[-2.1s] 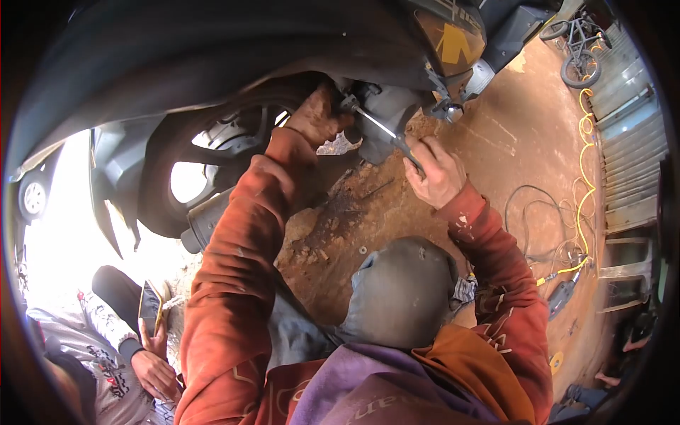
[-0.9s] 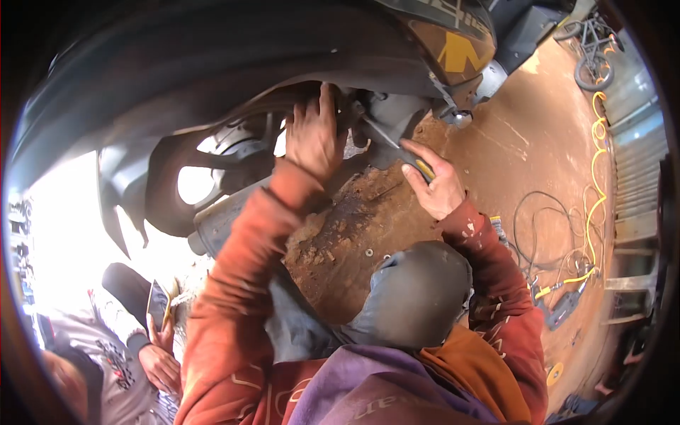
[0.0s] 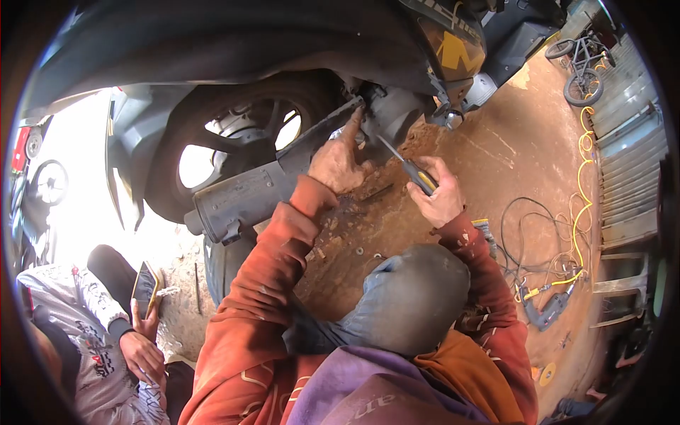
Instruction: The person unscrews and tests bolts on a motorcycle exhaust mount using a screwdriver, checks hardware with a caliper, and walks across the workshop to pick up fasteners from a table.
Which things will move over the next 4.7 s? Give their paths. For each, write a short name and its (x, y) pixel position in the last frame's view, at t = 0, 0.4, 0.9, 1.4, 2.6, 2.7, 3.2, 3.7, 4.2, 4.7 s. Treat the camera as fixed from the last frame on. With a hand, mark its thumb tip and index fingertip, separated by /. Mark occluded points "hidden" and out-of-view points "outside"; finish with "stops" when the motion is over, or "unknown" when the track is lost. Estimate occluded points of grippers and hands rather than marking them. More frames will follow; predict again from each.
screwdriver with black and yellow handle: (409, 166) (401, 145) (397, 143) (394, 136) (395, 137) (395, 140) (401, 133) (394, 139) (409, 185) (435, 264)
left hand: (365, 163)/(355, 113) (355, 115)/(346, 92) (358, 121)/(348, 100) (363, 115)/(356, 92) (360, 118)/(359, 93) (360, 118)/(360, 92) (361, 116)/(362, 92) (362, 112)/(360, 94) (349, 113)/(345, 97) (354, 115)/(342, 102)
right hand: (411, 184)/(418, 164) (404, 164)/(411, 144) (407, 163)/(408, 139) (412, 159)/(403, 133) (407, 161)/(403, 137) (407, 159)/(404, 136) (417, 155)/(416, 135) (404, 161)/(404, 136) (406, 203)/(414, 183) (430, 281)/(440, 272)

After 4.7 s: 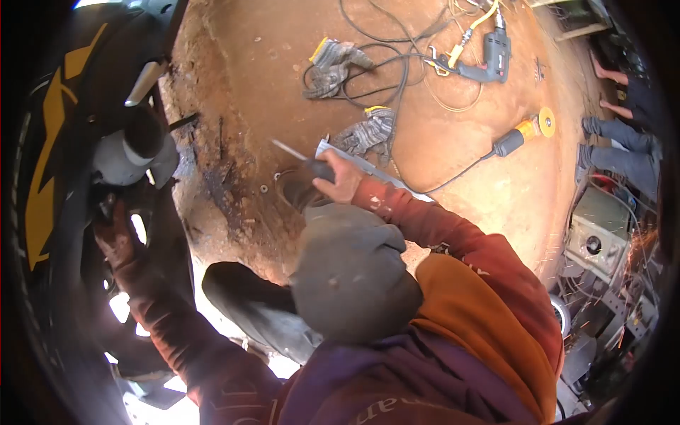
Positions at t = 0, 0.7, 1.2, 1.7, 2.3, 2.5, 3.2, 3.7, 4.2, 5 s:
screwdriver with black and yellow handle: (306, 161) (405, 214) (378, 178) (377, 171) (401, 205) (396, 199) (375, 161) (369, 147) (362, 145) (359, 143)
steel vernier caliper: (367, 167) (367, 167) (354, 163) (352, 159) (367, 177) (361, 171) (335, 132) (325, 120) (318, 123) (312, 120)
flat metal washer: (263, 189) (263, 189) (263, 189) (263, 189) (263, 189) (263, 189) (263, 189) (256, 165) hidden hidden
left hand: (118, 200)/(108, 198) (223, 239)/(213, 235) (269, 192)/(260, 183) (266, 192)/(257, 184) (286, 182)/(280, 173) (288, 181)/(280, 172) (249, 188)/(247, 182) (261, 170)/(255, 166) (227, 176)/(222, 170) (226, 213)/(225, 206)
right hand: (318, 181)/(320, 159) (399, 227)/(404, 212) (385, 186)/(384, 172) (378, 180)/(383, 172) (390, 214)/(395, 212) (383, 210)/(390, 207) (358, 173)/(365, 170) (352, 162)/(359, 157) (345, 162)/(352, 156) (344, 163)/(350, 156)

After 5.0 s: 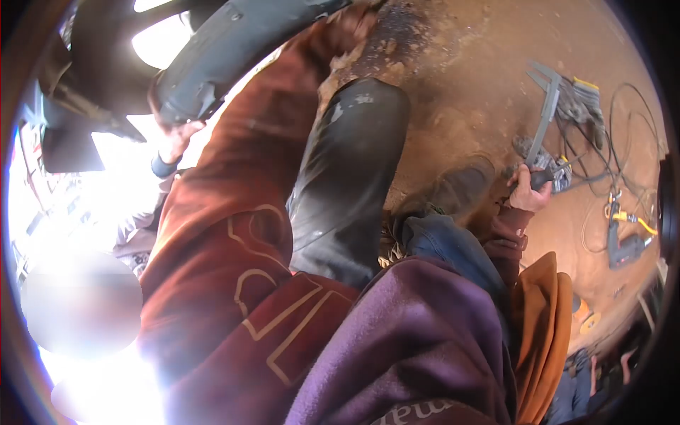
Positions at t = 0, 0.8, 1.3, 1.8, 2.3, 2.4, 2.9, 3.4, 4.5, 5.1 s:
screwdriver with black and yellow handle: (550, 172) (558, 157) (562, 169) (539, 177) (518, 374) outside outside outside hidden hidden
steel vernier caliper: (547, 109) (546, 102) (555, 111) (546, 123) (538, 335) (481, 406) outside outside hidden hidden
left hand: (388, 50)/(392, 45) (269, 131)/(261, 131) (263, 152)/(256, 151) (203, 121)/(196, 117) (237, 167)/(235, 154) (229, 192)/(230, 174) outside outside unknown
right hand: (523, 163)/(532, 167) (531, 154)/(542, 158) (533, 161)/(541, 164) (528, 175)/(538, 173) (496, 381)/(499, 384) outside outside outside unknown

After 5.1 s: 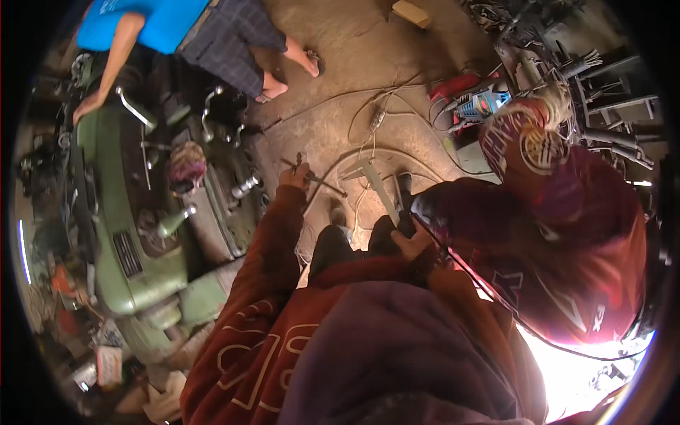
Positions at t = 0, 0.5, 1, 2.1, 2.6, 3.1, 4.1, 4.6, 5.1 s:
screwdriver with black and yellow handle: (403, 210) (465, 174) hidden outside outside outside outside outside outside
steel vernier caliper: (378, 188) (464, 143) hidden hidden outside outside outside outside outside
long dark bolt: (316, 178) (379, 30) hidden outside outside outside outside outside outside
shorter dark bolt: (297, 163) (368, 16) hidden hidden hidden hidden hidden hidden outside
left hand: (305, 160)/(308, 172) (373, 17)/(367, 28) outside outside outside outside outside outside outside
right hand: (393, 233)/(402, 217) (436, 172)/(444, 175) (444, 82)/(451, 89) outside outside outside outside outside outside

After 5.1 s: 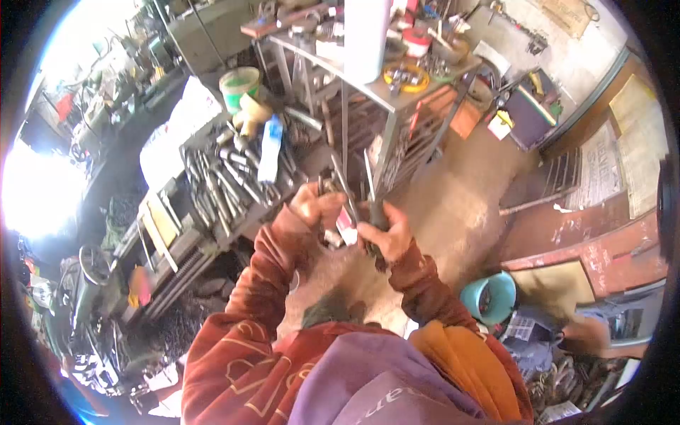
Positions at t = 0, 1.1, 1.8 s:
screwdriver with black and yellow handle: (375, 200) (400, 26) (430, 16)
long dark bolt: (346, 189) (365, 156) (424, 63)
shorter dark bolt: (321, 188) (350, 143) (421, 64)
left hand: (344, 195)/(338, 207) (362, 148)/(367, 148) (408, 49)/(423, 49)
right hand: (361, 224)/(359, 211) (410, 37)/(407, 31) (432, 29)/(429, 27)

